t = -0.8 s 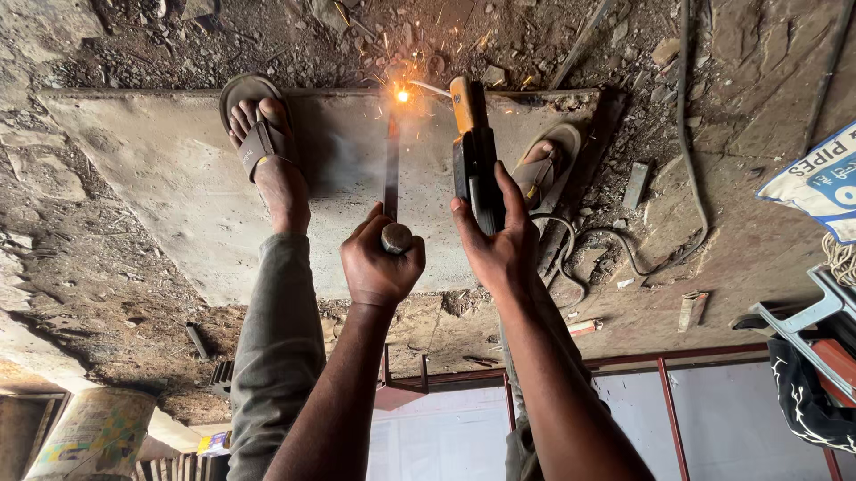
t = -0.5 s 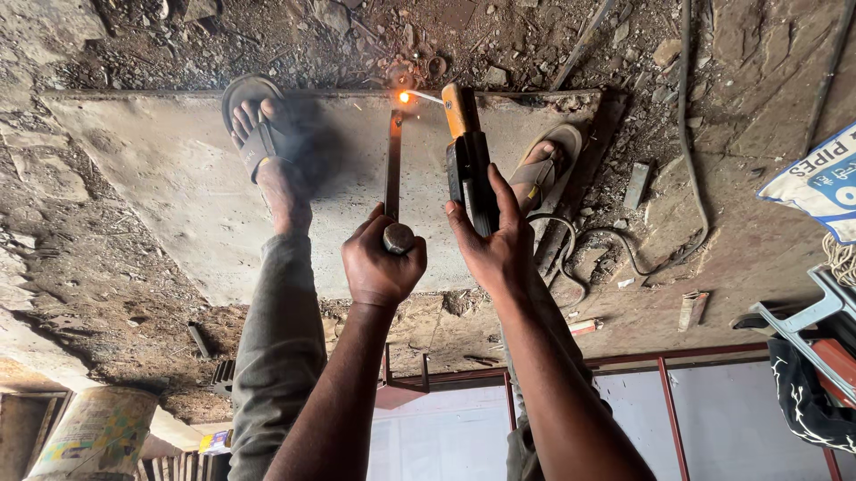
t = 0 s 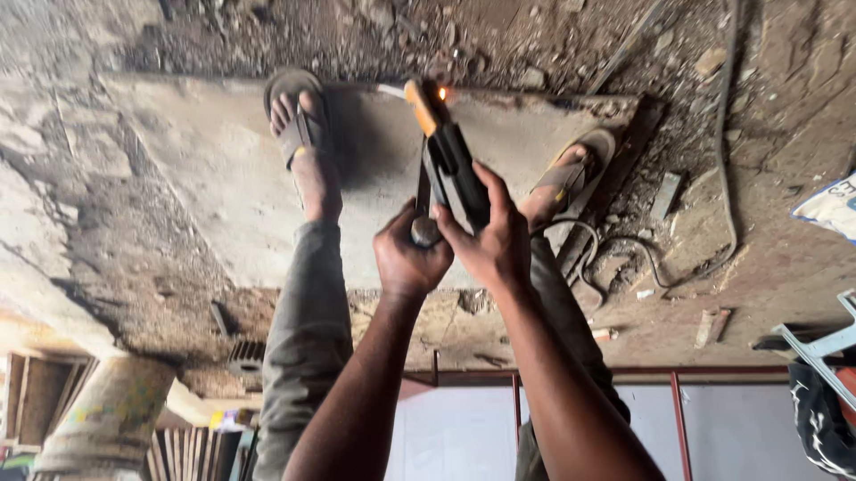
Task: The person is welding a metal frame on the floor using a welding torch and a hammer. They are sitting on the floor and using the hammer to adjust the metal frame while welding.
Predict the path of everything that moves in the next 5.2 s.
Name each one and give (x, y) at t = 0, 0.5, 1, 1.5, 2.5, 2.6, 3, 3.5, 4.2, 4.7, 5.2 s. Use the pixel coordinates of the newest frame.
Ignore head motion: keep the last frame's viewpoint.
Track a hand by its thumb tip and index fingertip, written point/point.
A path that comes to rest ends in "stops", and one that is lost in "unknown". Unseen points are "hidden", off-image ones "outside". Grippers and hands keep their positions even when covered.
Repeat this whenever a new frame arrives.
black and orange welding electrode holder: (451, 154) (435, 133) (436, 138) (436, 136) (425, 118) (433, 128) (423, 140) (425, 138) (422, 134) (414, 136) (415, 138)
metal hammer: (424, 194) (412, 175) (413, 178) (412, 177) (328, 146) (332, 146) (332, 151) (336, 154) (337, 149) stops
left hand: (443, 216)/(432, 209) (429, 200)/(419, 192) (427, 200)/(418, 189) (424, 197)/(419, 204) (340, 188)/(330, 180) (337, 182)/(320, 179) (339, 188)/(335, 185) (344, 179)/(323, 172) (352, 184)/(346, 194) (356, 183)/(351, 188) (357, 181)/(354, 184)
right hand: (437, 212)/(479, 162) (425, 196)/(466, 144) (423, 198)/(465, 148) (423, 198)/(467, 148) (418, 191)/(462, 139) (419, 192)/(462, 140) (418, 199)/(459, 147) (413, 189)/(455, 140) (407, 192)/(453, 144) (402, 199)/(444, 147) (401, 201)/(444, 150)

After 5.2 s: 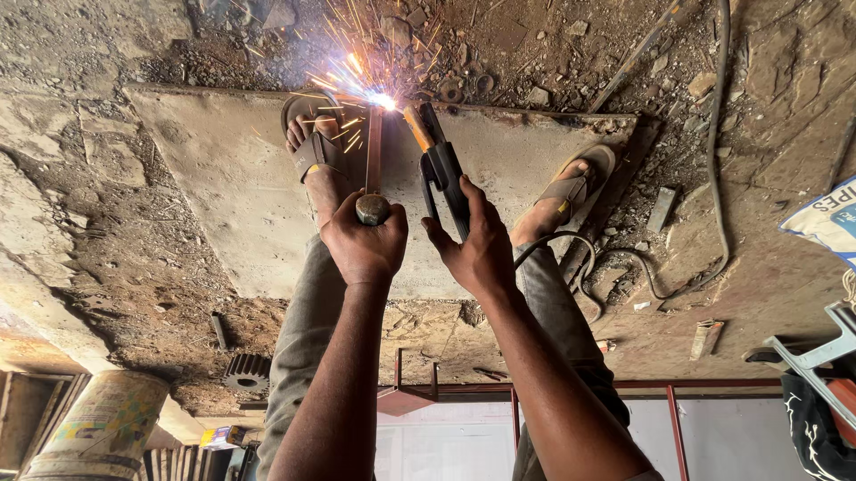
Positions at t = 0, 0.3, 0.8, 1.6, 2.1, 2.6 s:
black and orange welding electrode holder: (440, 164) (437, 165) (453, 152) (454, 153) (475, 152) (451, 164)
right hand: (424, 223)/(467, 176) (425, 224)/(467, 175) (434, 212)/(475, 170) (438, 215)/(480, 173) (457, 212)/(504, 174) (436, 221)/(478, 179)

